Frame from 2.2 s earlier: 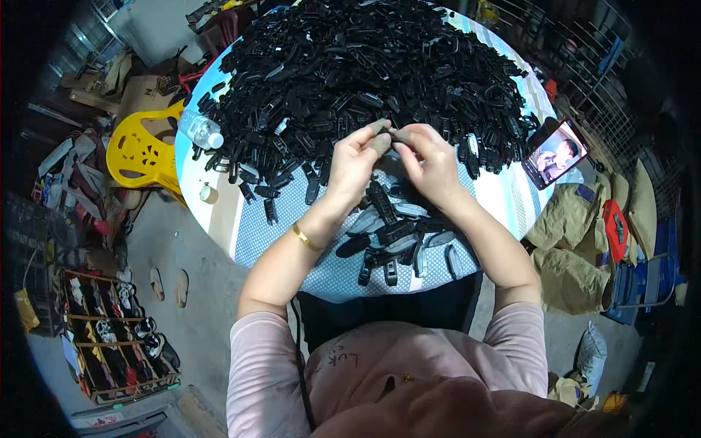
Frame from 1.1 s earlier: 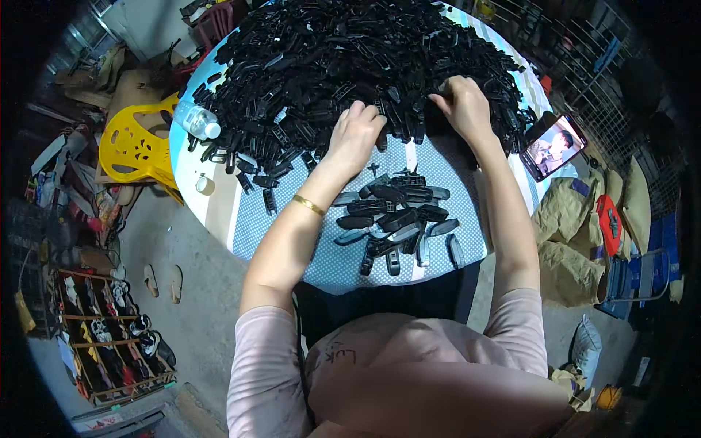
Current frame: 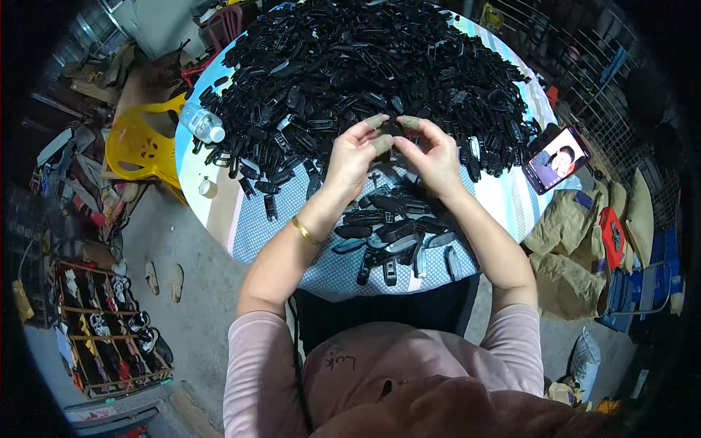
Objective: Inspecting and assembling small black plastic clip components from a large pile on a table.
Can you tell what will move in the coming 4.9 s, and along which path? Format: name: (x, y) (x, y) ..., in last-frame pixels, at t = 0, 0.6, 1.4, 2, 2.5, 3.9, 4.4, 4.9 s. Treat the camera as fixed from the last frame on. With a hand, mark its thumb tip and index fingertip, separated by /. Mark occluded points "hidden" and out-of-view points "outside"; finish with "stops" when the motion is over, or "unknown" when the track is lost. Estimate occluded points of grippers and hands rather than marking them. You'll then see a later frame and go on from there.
black plastic clip: hidden hidden hidden (377, 132) (386, 124) (411, 187) hidden hidden
black plastic clip: hidden hidden hidden hidden hidden hidden (384, 137) (385, 123)
left hand: (387, 138)/(385, 118) (384, 132)/(386, 116) (391, 175)/(404, 161) (383, 141)/(382, 125) (381, 134)/(380, 116) (388, 155)/(394, 143) (386, 151)/(384, 134) (384, 133)/(378, 109)
right hand: (396, 140)/(399, 119) (387, 147)/(396, 131) (472, 103)/(478, 100) (421, 112)/(418, 98) (394, 135)/(394, 112) (483, 86)/(493, 87) (405, 120)/(401, 100) (390, 140)/(390, 119)

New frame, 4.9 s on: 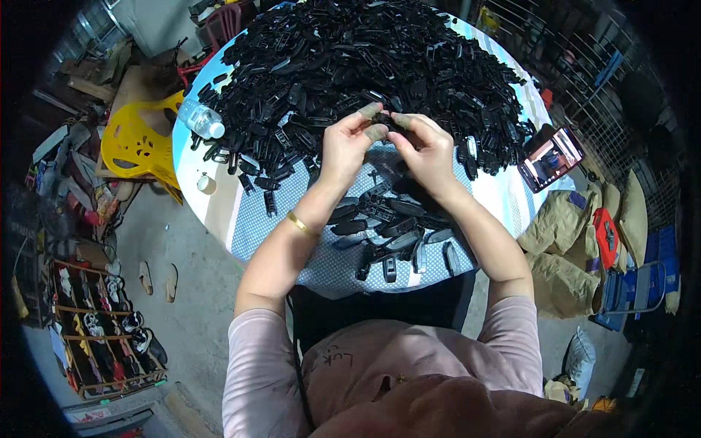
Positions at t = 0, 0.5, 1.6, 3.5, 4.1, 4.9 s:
black plastic clip: (386, 120) (394, 133) hidden hidden hidden hidden
black plastic clip: hidden hidden hidden (384, 131) (388, 143) (402, 187)
left hand: (385, 130)/(378, 107) (386, 127)/(392, 113) (394, 141)/(410, 129) (379, 139)/(379, 119) (378, 137)/(386, 124) (396, 169)/(403, 160)
right hand: (390, 137)/(391, 117) (385, 150)/(385, 142) (477, 99)/(489, 96) (394, 135)/(391, 126) (380, 160)/(387, 149) (421, 194)/(416, 185)

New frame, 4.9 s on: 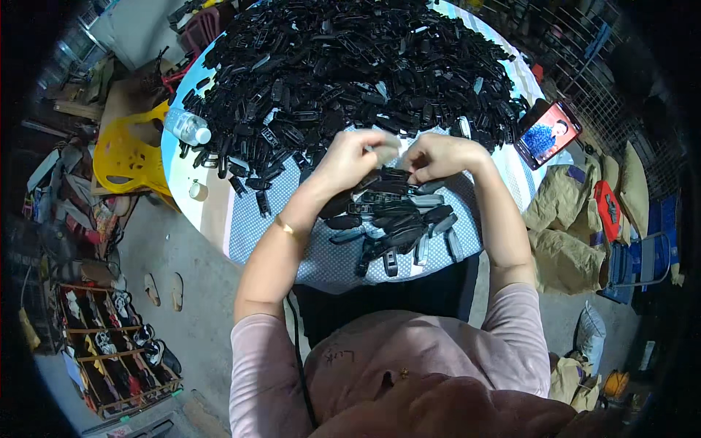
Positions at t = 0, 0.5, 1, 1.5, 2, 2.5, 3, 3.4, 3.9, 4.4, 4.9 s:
black plastic clip: hidden hidden (365, 119) (371, 111) (370, 120) (375, 125) (393, 129) (389, 169) hidden hidden hidden
black plastic clip: hidden hidden hidden hidden hidden hidden hidden hidden (351, 118) (364, 114) (375, 117)
left hand: (389, 156)/(394, 147) (384, 144)/(389, 129) (357, 114)/(364, 101) (367, 123)/(366, 100) (361, 117)/(364, 102) (375, 132)/(376, 102) (366, 122)/(361, 92) (366, 137)/(365, 114) (358, 128)/(355, 107) (358, 119)/(359, 101) (372, 130)/(369, 111)
right hand: (416, 179)/(411, 170) (387, 67)/(391, 54) (390, 92)/(387, 75) (377, 121)/(376, 106) (366, 135)/(376, 120) (373, 141)/(370, 131) (393, 144)/(389, 131) (409, 158)/(394, 148) (365, 62)/(371, 53) (383, 94)/(384, 70) (381, 118)/(375, 116)

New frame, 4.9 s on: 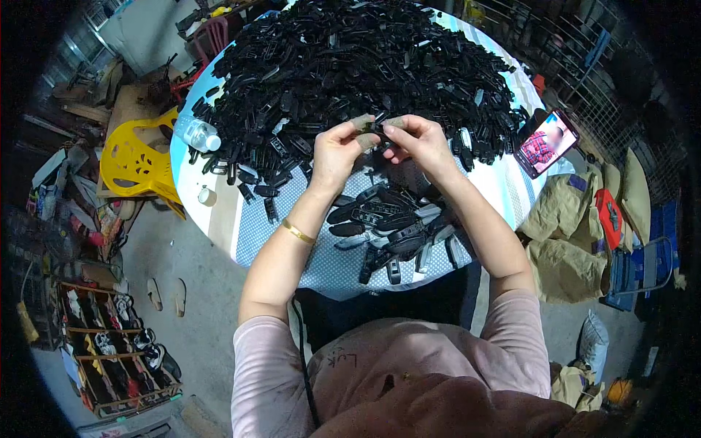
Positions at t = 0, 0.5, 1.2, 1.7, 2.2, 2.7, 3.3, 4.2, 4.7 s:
black plastic clip: (379, 128) (380, 136) (402, 184) hidden hidden hidden hidden hidden hidden
black plastic clip: hidden hidden hidden (364, 132) (363, 118) (360, 125) (376, 158) hidden hidden
left hand: (376, 141)/(373, 123) (370, 136)/(378, 122) (370, 169)/(379, 158) (364, 129)/(367, 123) (358, 126)/(357, 110) (353, 122)/(358, 111) (371, 146)/(378, 132) (372, 135)/(369, 125) (371, 133)/(372, 112)
right hand: (385, 130)/(379, 128) (374, 153)/(380, 149) (412, 196)/(403, 182) (359, 59)/(365, 50) (379, 107)/(370, 100) (366, 128)/(373, 118) (383, 136)/(388, 140) (412, 106)/(404, 93) (389, 128)/(384, 121)

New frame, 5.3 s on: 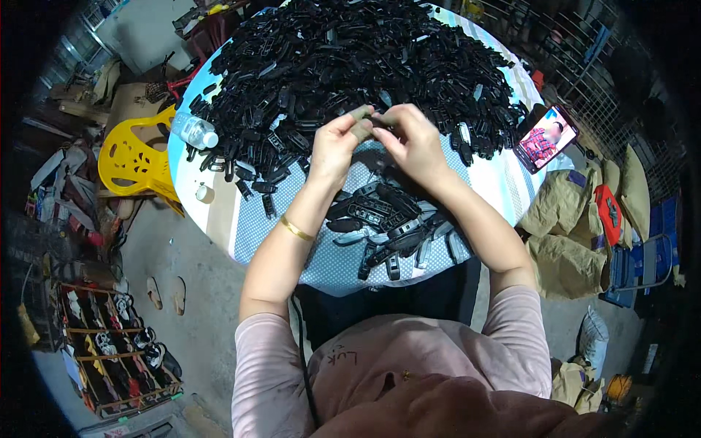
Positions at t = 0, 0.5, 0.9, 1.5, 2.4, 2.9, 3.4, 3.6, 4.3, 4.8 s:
small heap of assembled black clips: (391, 219) (391, 219) (391, 219) (391, 219) (401, 249) (425, 299) hidden hidden hidden hidden
large pile of black clip parts: (352, 73) (352, 73) (352, 73) (352, 73) (352, 73) (352, 73) (352, 73) (352, 73) (332, 70) (322, 76)
black plastic clip: (375, 120) (384, 134) (386, 131) hidden hidden hidden hidden hidden hidden hidden
black plastic clip: hidden hidden hidden hidden (371, 190) (371, 190) (371, 191) (369, 207) hidden hidden
left hand: (369, 123)/(369, 109) (373, 131)/(381, 117) (388, 142)/(391, 121) (372, 154)/(371, 155) (406, 255)/(385, 208) (417, 338)/(423, 287) (276, 178)/(252, 157) (263, 153)/(233, 137) (291, 132)/(259, 124) (288, 135)/(260, 125)
right hand: (376, 133)/(383, 119) (376, 151)/(379, 142) (383, 148)/(378, 123) (341, 181)/(341, 122) (399, 248)/(393, 206) (440, 294)/(443, 289) (373, 206)/(369, 187) (379, 216)/(368, 203) (338, 25)/(347, 6) (331, 28)/(337, 14)

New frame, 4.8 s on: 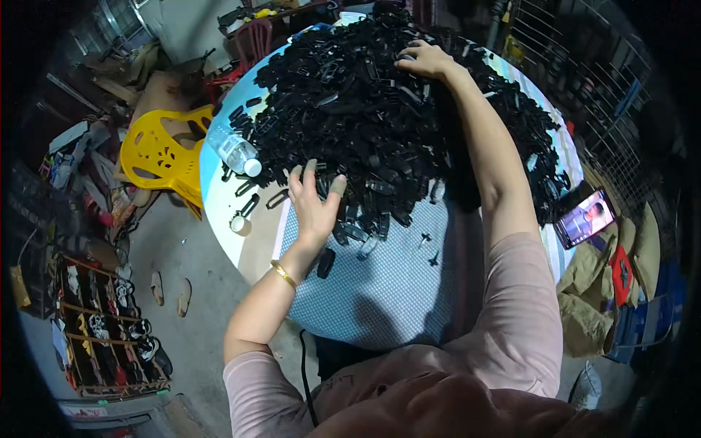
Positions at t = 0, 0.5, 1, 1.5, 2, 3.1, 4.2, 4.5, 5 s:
large pile of black clip parts: (383, 123) (417, 133) (426, 160) (431, 172) (435, 160) stops
black plastic clip: hidden hidden hidden hidden hidden (454, 223) (453, 235) (450, 269) (443, 318)
left hand: (339, 182)/(309, 162) (389, 186)/(358, 158) (430, 195)/(408, 161) (398, 272)/(401, 227) (428, 215)/(437, 193) (446, 227)/(453, 211) (442, 232)/(454, 219) (443, 272)/(450, 255) (432, 251)/(432, 225)
right hand: (394, 66)/(399, 51) (434, 115)/(443, 104) (444, 182)/(451, 157) (449, 206)/(447, 192) (466, 200)/(467, 184) (465, 218)/(463, 210) (438, 248)/(443, 233) (468, 254)/(464, 234) (469, 243)/(466, 230)

